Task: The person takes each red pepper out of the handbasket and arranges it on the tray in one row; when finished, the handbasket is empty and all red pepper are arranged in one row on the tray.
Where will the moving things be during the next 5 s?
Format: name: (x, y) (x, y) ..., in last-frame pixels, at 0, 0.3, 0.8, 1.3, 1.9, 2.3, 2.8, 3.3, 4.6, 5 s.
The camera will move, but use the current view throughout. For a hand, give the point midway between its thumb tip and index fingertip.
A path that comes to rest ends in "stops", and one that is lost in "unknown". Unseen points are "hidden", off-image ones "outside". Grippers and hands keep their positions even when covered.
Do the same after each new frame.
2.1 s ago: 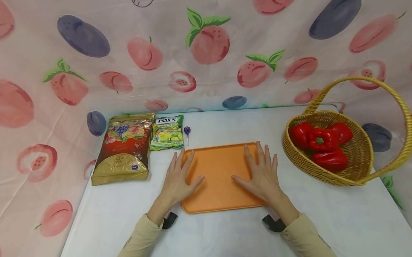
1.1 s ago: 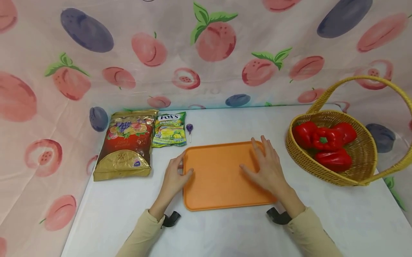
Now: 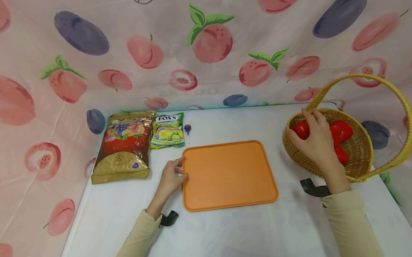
red bell pepper: (323, 136) (323, 136) (322, 136) (322, 137) (322, 134) (318, 126) (297, 127) (275, 130) (231, 143) (220, 146)
right hand: (297, 120) (308, 118) (319, 132) (322, 139) (323, 135) (319, 126) (298, 128) (277, 130) (233, 144) (223, 146)

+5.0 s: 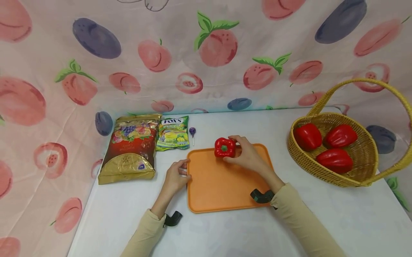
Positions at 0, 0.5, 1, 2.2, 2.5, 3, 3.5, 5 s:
red bell pepper: (225, 148) (213, 149) (205, 153) (202, 152) stops
right hand: (227, 148) (216, 150) (208, 153) (205, 152) (206, 152) (213, 151) (224, 146) (259, 126)

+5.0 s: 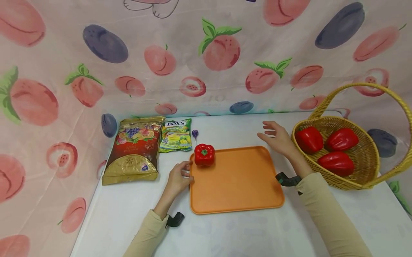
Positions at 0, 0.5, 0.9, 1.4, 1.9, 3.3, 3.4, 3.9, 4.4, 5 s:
red bell pepper: (310, 140) (310, 140) (310, 140) (310, 140) (310, 139) (312, 133) (313, 132) (315, 128) (310, 125) (293, 126)
right hand: (261, 128) (269, 124) (282, 119) (302, 120) (309, 126) (317, 126) (319, 125) (321, 122) (312, 120) (295, 123)

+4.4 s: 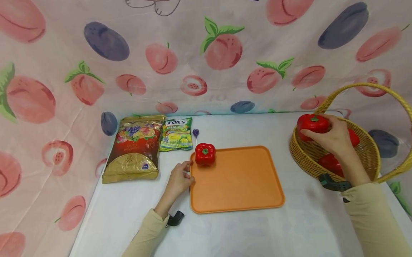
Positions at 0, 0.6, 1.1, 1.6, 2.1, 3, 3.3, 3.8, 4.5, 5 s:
red bell pepper: (312, 126) (296, 127) (273, 136) (260, 139) (246, 145) (231, 149) (230, 150) (228, 151) (225, 152) (225, 153)
right hand: (314, 121) (297, 124) (274, 134) (261, 137) (247, 144) (232, 149) (231, 149) (229, 150) (227, 152) (227, 153)

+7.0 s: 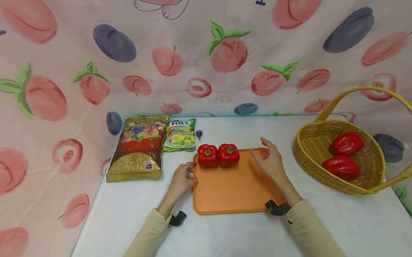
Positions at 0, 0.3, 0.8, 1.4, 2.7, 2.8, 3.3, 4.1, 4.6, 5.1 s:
right hand: (257, 145) (262, 143) (270, 139) (277, 136) (299, 128) (301, 128) (310, 126) (325, 125) (333, 134) (330, 133)

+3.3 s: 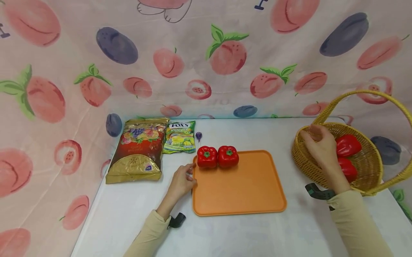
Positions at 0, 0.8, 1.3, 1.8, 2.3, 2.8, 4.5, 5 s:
red bell pepper: (346, 169) (346, 169) (346, 169) (346, 169) (334, 166) (327, 160) (321, 158) (320, 156)
right hand: (308, 128) (323, 127) (331, 136) (328, 135) (334, 140) (330, 134) (319, 150) (320, 147)

